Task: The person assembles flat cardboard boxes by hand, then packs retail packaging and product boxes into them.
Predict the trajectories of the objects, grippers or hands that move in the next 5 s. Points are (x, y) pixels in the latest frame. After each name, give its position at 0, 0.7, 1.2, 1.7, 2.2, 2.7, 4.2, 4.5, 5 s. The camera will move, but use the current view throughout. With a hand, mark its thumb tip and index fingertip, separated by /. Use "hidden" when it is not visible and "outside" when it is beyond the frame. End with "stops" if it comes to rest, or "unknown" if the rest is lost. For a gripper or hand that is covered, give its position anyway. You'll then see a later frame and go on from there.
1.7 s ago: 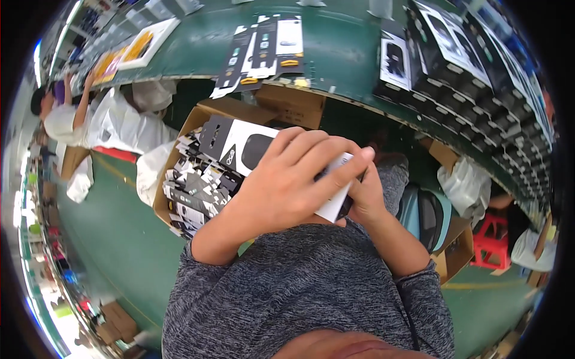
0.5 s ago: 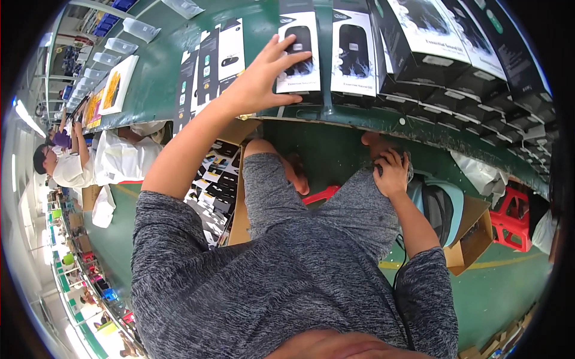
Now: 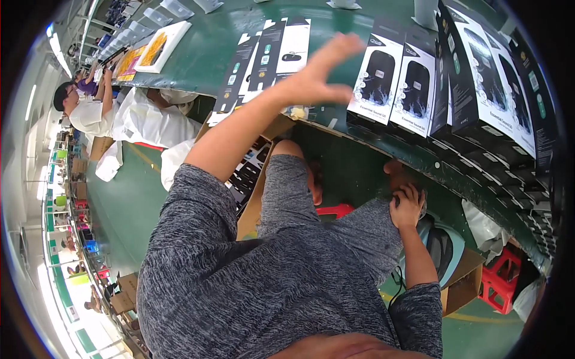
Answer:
black and white speaker retail box: (280, 54) (280, 54) (280, 54) (292, 50) (310, 48) (214, 52) (243, 239) (220, 257) (198, 266)
left hand: (350, 92)/(355, 44) (322, 55)/(287, 34) (335, 56)/(288, 30) (333, 56)/(290, 23) (330, 48)/(283, 21) (250, 36)/(248, 25) (318, 215)/(315, 177) (307, 236)/(290, 158) (303, 244)/(286, 184)
right hand: (395, 200)/(397, 196) (397, 195)/(398, 189) (398, 194)/(399, 189) (398, 193)/(398, 189) (395, 194)/(395, 190) (399, 194)/(399, 191) (311, 231)/(387, 169) (318, 235)/(360, 152) (315, 227)/(310, 215)

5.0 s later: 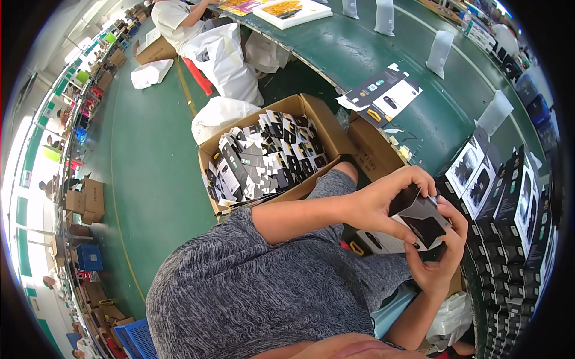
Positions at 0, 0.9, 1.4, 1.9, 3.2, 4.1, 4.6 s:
black and white speaker retail box: (406, 223) (412, 250) (417, 247) (377, 214) (450, 178) (482, 182) (494, 179)
left hand: (409, 246)/(424, 198) (408, 283)/(450, 263) (399, 298)/(411, 269) (370, 280)/(436, 230) (424, 210)/(480, 182) (468, 187)/(484, 174) (517, 194)/(524, 164)
right hand: (409, 239)/(438, 225) (413, 295)/(449, 253) (431, 289)/(449, 251) (416, 266)/(419, 212) (403, 244)/(419, 220) (400, 252)/(401, 251) (400, 252)/(401, 252)

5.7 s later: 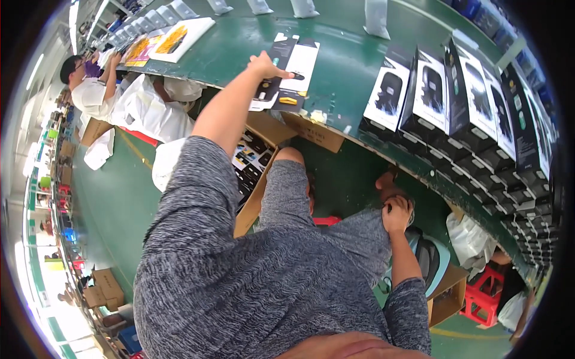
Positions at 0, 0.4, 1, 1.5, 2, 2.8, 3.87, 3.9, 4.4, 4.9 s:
black and white speaker retail box: (289, 70) (307, 109) (337, 185) (330, 156) (338, 179) (333, 208) (342, 244) (341, 246) (369, 250) (356, 208)
left hand: (291, 77)/(264, 57) (287, 119)/(285, 99) (316, 248)/(363, 158) (336, 203)/(337, 146) (332, 222)/(327, 115) (340, 232)/(340, 137) (338, 320)/(393, 230) (337, 321)/(394, 233) (365, 323)/(368, 297) (346, 261)/(383, 177)
right hand: (387, 207)/(388, 206) (361, 206)/(364, 184) (325, 239)/(348, 176) (357, 222)/(416, 192) (349, 244)/(387, 173) (346, 248)/(384, 221) (366, 331)/(410, 337) (366, 337)/(409, 344) (351, 333)/(383, 305) (366, 230)/(388, 177)

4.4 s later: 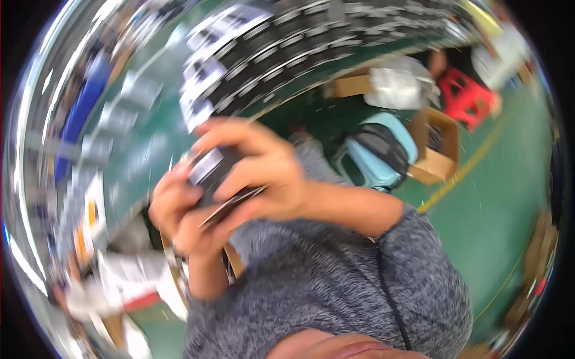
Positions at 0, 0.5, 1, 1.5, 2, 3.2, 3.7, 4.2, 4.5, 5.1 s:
black and white speaker retail box: (220, 184) (225, 176) (212, 186) (217, 181) (157, 136) (188, 92) stops
small bunch of flat retail boxes: hidden hidden hidden hidden hidden hidden (174, 264) (179, 250) (176, 248) (137, 285)
left hand: (251, 218)/(214, 201) (240, 207)/(188, 149) (238, 194)/(196, 149) (237, 199)/(182, 147) (170, 143)/(147, 114) unknown
right hand: (232, 232)/(227, 193) (208, 179)/(208, 144) (208, 174)/(206, 156) (220, 143)/(205, 153) (292, 166)/(286, 156) (294, 149)/(293, 149) (301, 149)/(300, 148) stops

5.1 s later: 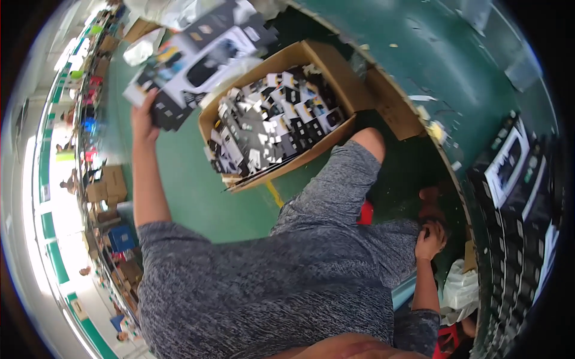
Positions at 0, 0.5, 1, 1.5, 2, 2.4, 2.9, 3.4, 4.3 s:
small bunch of flat retail boxes: (199, 63) (376, 9) hidden hidden hidden hidden hidden hidden outside
large bunch of flat retail boxes: (301, 94) (301, 94) (301, 94) (301, 94) (303, 104) (311, 108) (315, 101) (302, 104) (246, 130)
left hand: (154, 90)/(152, 83) outside (278, 1)/(273, 13) (299, 104)/(281, 100) (313, 95)/(300, 92) (307, 96)/(299, 98) (320, 89)/(308, 88) (301, 92)/(295, 89) (197, 154)/(201, 146)
right hand: (425, 230)/(426, 228) (424, 228)/(425, 226) (427, 231)/(427, 229) (428, 229)/(428, 227) (428, 228)/(428, 226) (428, 231)/(427, 228) (428, 231)/(427, 229) (428, 232)/(427, 230) (298, 177)/(293, 155)

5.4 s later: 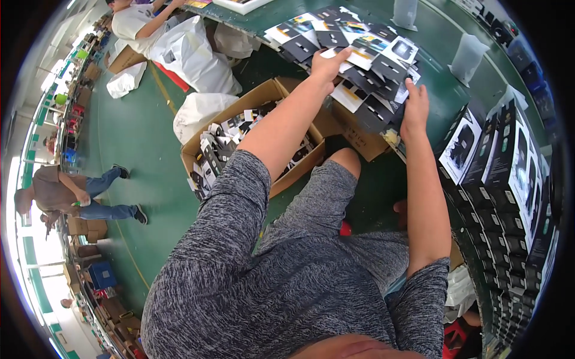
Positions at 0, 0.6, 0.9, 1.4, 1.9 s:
large bunch of flat retail boxes: (370, 72) (368, 89) stops
left hand: (357, 55)/(346, 53) (253, 125)/(244, 121) (271, 126)/(247, 131) (267, 133)/(244, 135) (274, 132)/(245, 132)
right hand: (411, 82)/(416, 86) (401, 234)/(408, 219) (405, 237)/(409, 229) (408, 237)/(407, 233) (406, 239)/(406, 235)

